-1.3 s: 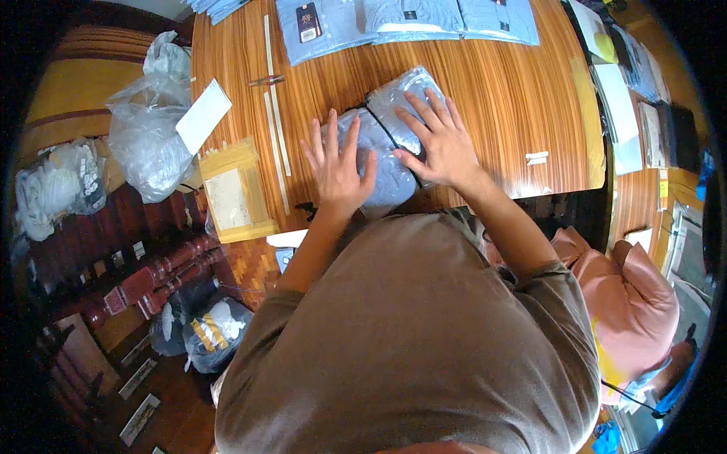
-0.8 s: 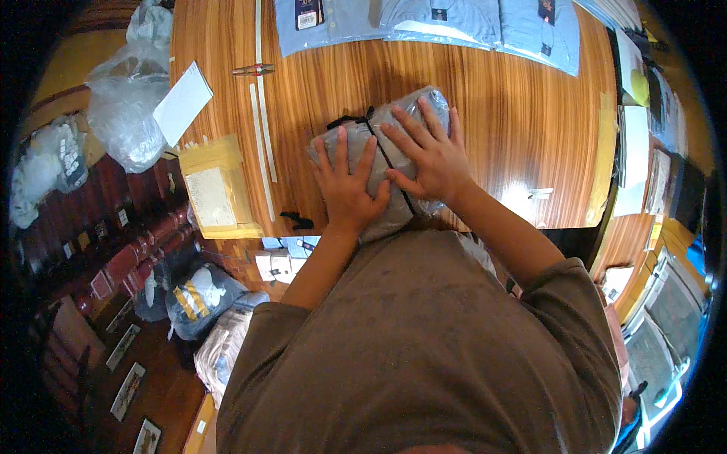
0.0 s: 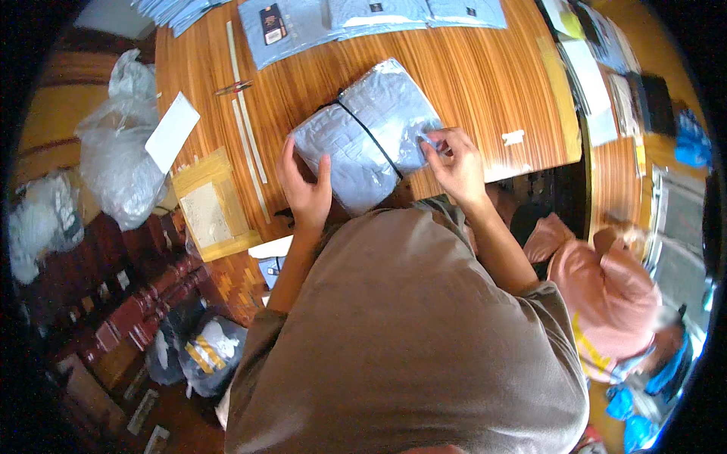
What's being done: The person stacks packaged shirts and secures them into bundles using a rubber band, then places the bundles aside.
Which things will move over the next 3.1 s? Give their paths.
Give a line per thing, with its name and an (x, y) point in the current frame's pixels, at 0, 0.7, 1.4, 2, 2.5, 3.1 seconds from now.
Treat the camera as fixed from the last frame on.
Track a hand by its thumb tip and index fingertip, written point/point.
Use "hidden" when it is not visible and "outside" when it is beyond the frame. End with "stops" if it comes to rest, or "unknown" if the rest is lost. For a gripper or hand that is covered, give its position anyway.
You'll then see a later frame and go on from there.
tied bundle of packaged light blue shirts: (366, 136) (378, 137) (382, 139) (377, 138) (367, 134) (364, 132)
left hand: (328, 155)/(297, 138) (368, 77)/(360, 75) (366, 77)/(360, 67) (373, 127)/(357, 82) (231, 117)/(224, 110) (243, 103)/(229, 98)
right hand: (426, 146)/(433, 139) (414, 170)/(415, 175) (414, 169)/(409, 173) (414, 183)/(428, 187) (416, 151)/(421, 146) (424, 176)/(434, 168)

